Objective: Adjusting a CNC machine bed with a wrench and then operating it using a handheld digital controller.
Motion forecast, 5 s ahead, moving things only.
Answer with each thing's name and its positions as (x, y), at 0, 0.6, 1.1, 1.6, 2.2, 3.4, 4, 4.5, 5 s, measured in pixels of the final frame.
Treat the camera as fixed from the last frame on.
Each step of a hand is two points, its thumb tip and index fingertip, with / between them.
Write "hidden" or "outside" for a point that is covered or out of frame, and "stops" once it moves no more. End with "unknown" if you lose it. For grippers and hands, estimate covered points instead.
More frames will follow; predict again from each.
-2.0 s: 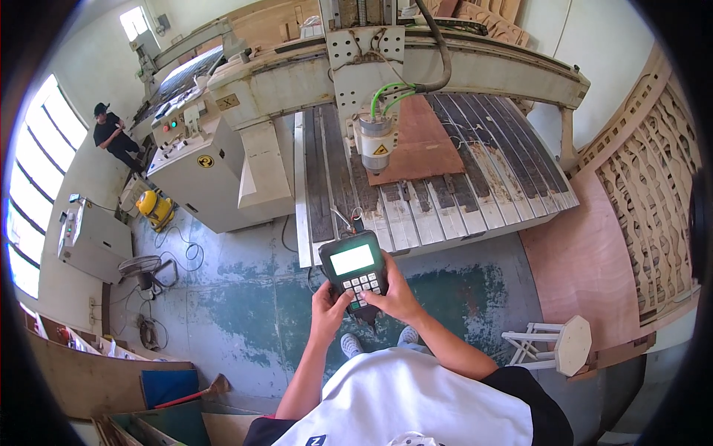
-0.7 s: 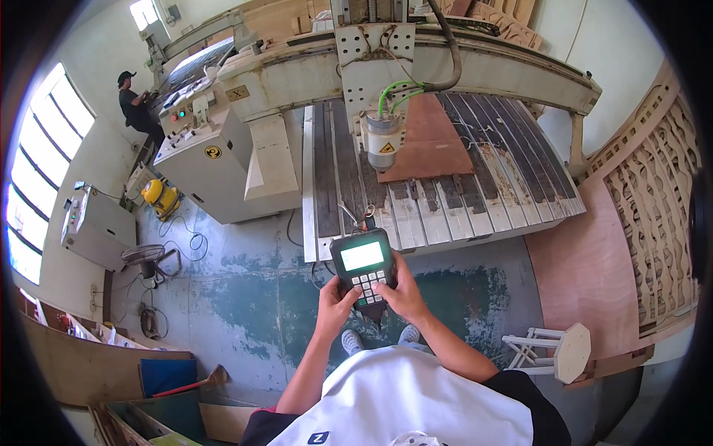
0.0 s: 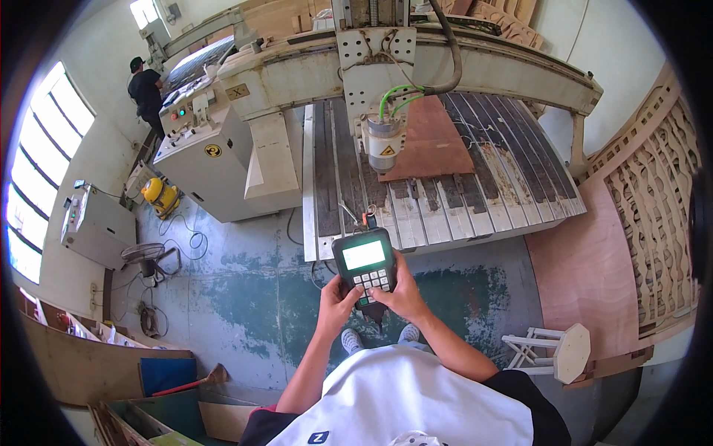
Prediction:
black handheld keypad controller: (365, 269) (365, 269) (364, 271) (371, 283) (380, 295) (397, 294) stops
left hand: (361, 286)/(359, 279) (360, 288)/(359, 279) (361, 290)/(359, 282) (364, 301)/(361, 296) (374, 309)/(370, 308) (396, 310)/(392, 305) (399, 310)/(394, 307) stops
right hand: (372, 288)/(385, 248) (375, 285)/(385, 252) (376, 287)/(385, 253) (378, 299)/(387, 272) (385, 305)/(394, 283) (406, 304)/(406, 282) stops

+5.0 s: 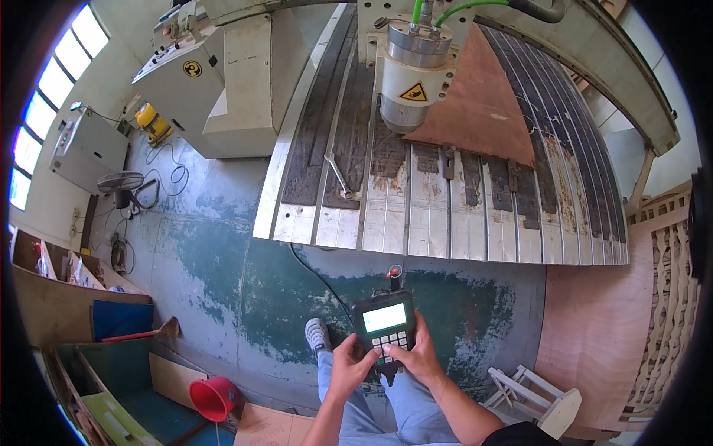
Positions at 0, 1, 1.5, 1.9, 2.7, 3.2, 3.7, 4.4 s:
black handheld keypad controller: (385, 329) (192, 337) (69, 245) (79, 158) (164, 12) (187, 10) (181, 17) (181, 17)
left hand: (379, 348)/(373, 342) (260, 365)/(248, 324) (132, 290)/(129, 250) (119, 203)/(124, 173) (174, 26)/(175, 28) (197, 24)/(195, 28) (190, 91)/(192, 91) (314, 165)/(320, 164)
right hand: (388, 347)/(402, 311) (276, 330)/(274, 278) (141, 258)/(146, 204) (134, 175)/(145, 137) (185, 27)/(200, 5) (208, 23)/(219, 9) (177, 127)/(193, 119) (223, 361)/(234, 365)

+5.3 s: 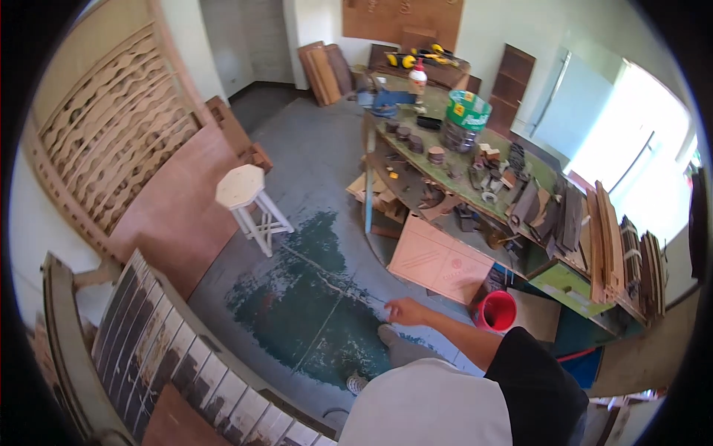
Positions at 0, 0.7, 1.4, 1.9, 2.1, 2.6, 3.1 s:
large silver open-end wrench: hidden (495, 174) (506, 135) (270, 378) (264, 401) (240, 396) (229, 415)
flat gray steel spanner: hidden hidden hidden (273, 382) (279, 414) (286, 443) hidden
left hand: outside (298, 342)/(293, 338) (317, 393)/(314, 395) (277, 380)/(280, 370) (272, 418)/(274, 410) outside/(283, 445) (223, 413)/(222, 405)
right hand: (391, 317)/(389, 306) (485, 191)/(495, 188) (497, 162)/(504, 160) (300, 378)/(290, 373) (286, 398)/(282, 392) (251, 388)/(245, 383) (244, 401)/(235, 400)

